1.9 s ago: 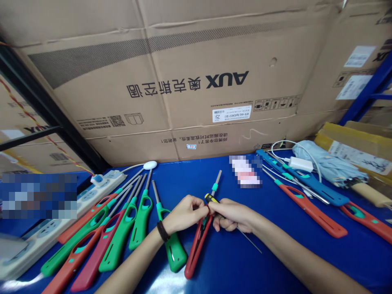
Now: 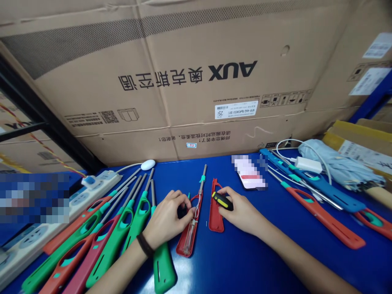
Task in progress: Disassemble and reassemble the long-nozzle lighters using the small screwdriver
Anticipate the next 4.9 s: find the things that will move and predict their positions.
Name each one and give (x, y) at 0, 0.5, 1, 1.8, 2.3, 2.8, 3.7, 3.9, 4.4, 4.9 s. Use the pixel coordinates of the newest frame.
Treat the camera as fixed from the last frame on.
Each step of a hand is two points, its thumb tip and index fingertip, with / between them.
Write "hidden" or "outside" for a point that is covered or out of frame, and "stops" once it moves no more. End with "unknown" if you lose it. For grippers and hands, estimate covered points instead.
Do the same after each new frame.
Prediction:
black and yellow screwdriver: (224, 201) (227, 201) (214, 213) (216, 207) (216, 207) (223, 203) (228, 194) (226, 196) (228, 194) (235, 188)
red long-nozzle lighter: (193, 220) (192, 219) (197, 235) (196, 224) (196, 225) (202, 225) (207, 223) stops
red lighter casing half: (216, 211) (225, 214) (222, 219) stops
small teal lighter trigger: (189, 197) (188, 197) hidden hidden (187, 197) (187, 197) (187, 197) (187, 197) (186, 200) (209, 215)
left hand: (192, 207)/(190, 212) (189, 201)/(187, 203) (200, 205)/(199, 207) (201, 210)/(202, 200) (202, 209)/(205, 200) (193, 215)/(204, 200) (188, 242)/(191, 240) (194, 245)/(195, 243) (188, 204)/(185, 198) (205, 218)/(200, 219)
right hand: (221, 209)/(217, 198) (225, 210)/(221, 197) (210, 217)/(200, 211) (210, 209)/(208, 212) (212, 209)/(207, 210) (219, 208)/(212, 205) (222, 197)/(217, 193) (222, 200)/(216, 196) (223, 198)/(217, 194) (230, 191)/(229, 191)

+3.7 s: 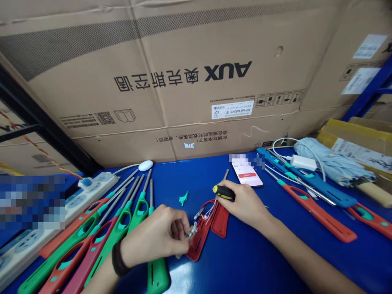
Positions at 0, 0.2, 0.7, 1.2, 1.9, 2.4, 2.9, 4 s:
black and yellow screwdriver: (225, 193) (224, 195) (225, 193) (233, 187) (239, 177) (242, 170) (237, 183) (206, 216)
red long-nozzle lighter: (205, 222) (205, 222) (204, 224) (207, 224) (204, 222) (208, 213) (209, 204) (193, 214)
red lighter casing half: (221, 216) (221, 216) (221, 216) (221, 216) (221, 216) (221, 216) (223, 211) (175, 192)
small teal lighter trigger: (183, 198) (183, 198) (183, 199) (206, 213) (206, 206) (209, 204) stops
left hand: (186, 241)/(189, 239) (192, 244)/(193, 242) (186, 203)/(183, 198) (203, 217)/(198, 218) (207, 205)/(203, 205) (217, 207)/(211, 196) (213, 228)/(216, 229) (167, 202)/(165, 204)
right hand: (220, 196)/(215, 192) (219, 199)/(214, 195) (221, 197)/(215, 193) (227, 190)/(226, 190) (239, 182)/(233, 175) (240, 175)/(238, 168) (234, 188)/(231, 186) (207, 221)/(200, 216)

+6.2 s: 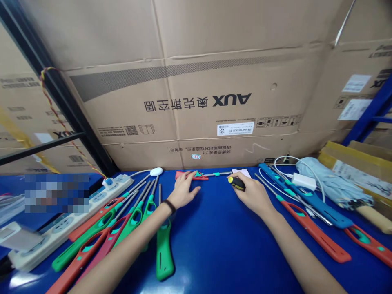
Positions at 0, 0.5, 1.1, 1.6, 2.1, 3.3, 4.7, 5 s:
black and yellow screwdriver: (238, 183) (225, 205) (224, 218) (234, 198) (251, 189) (210, 220) (221, 214) (226, 213)
green long-nozzle lighter: (164, 238) (182, 239) (206, 215) (222, 216) (228, 227) (256, 244) (227, 228) (227, 231)
left hand: (196, 189)/(195, 173) (177, 277)/(193, 248) (207, 223)/(209, 212) (200, 226)/(208, 211) (208, 244)/(210, 220) (222, 251)/(212, 242) (218, 246)/(213, 232) (218, 247)/(212, 232)
right hand: (235, 186)/(229, 180) (224, 206)/(213, 197) (223, 222)/(218, 219) (224, 200)/(224, 192) (251, 183)/(245, 192) (212, 227)/(209, 217) (208, 222)/(231, 214) (219, 219)/(213, 213)

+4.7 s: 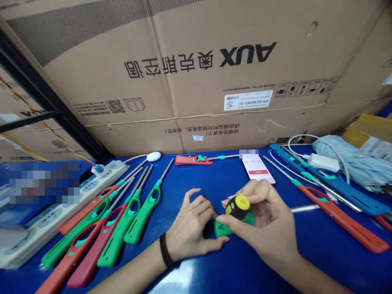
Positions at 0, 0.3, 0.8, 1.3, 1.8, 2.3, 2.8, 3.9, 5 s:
black and yellow screwdriver: (236, 208) (243, 207) (228, 213) (239, 200) (232, 200) (221, 203) (235, 209) (222, 193) (229, 190)
green long-nozzle lighter: (242, 222) (240, 225) (244, 233) (241, 223) (242, 224) (251, 231) stops
right hand: (219, 219)/(250, 208) (233, 216)/(226, 207) (232, 215)/(219, 204) (230, 198)/(240, 199) (241, 192)/(237, 193) (226, 168)/(213, 202) (257, 167)/(226, 202) (236, 181)/(222, 190) (233, 177)/(225, 181)

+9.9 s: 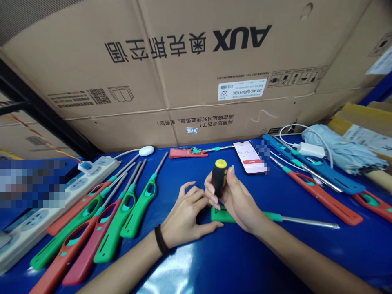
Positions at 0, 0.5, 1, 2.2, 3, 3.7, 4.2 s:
black and yellow screwdriver: (218, 180) (216, 178) (216, 179) (222, 173) (227, 169) (230, 167) (224, 171)
right hand: (227, 166)/(213, 186) (225, 161)/(206, 183) (228, 162)/(209, 186) (226, 163)/(211, 177) (234, 154)/(221, 166) (238, 152)/(222, 165) (230, 160)/(215, 172)

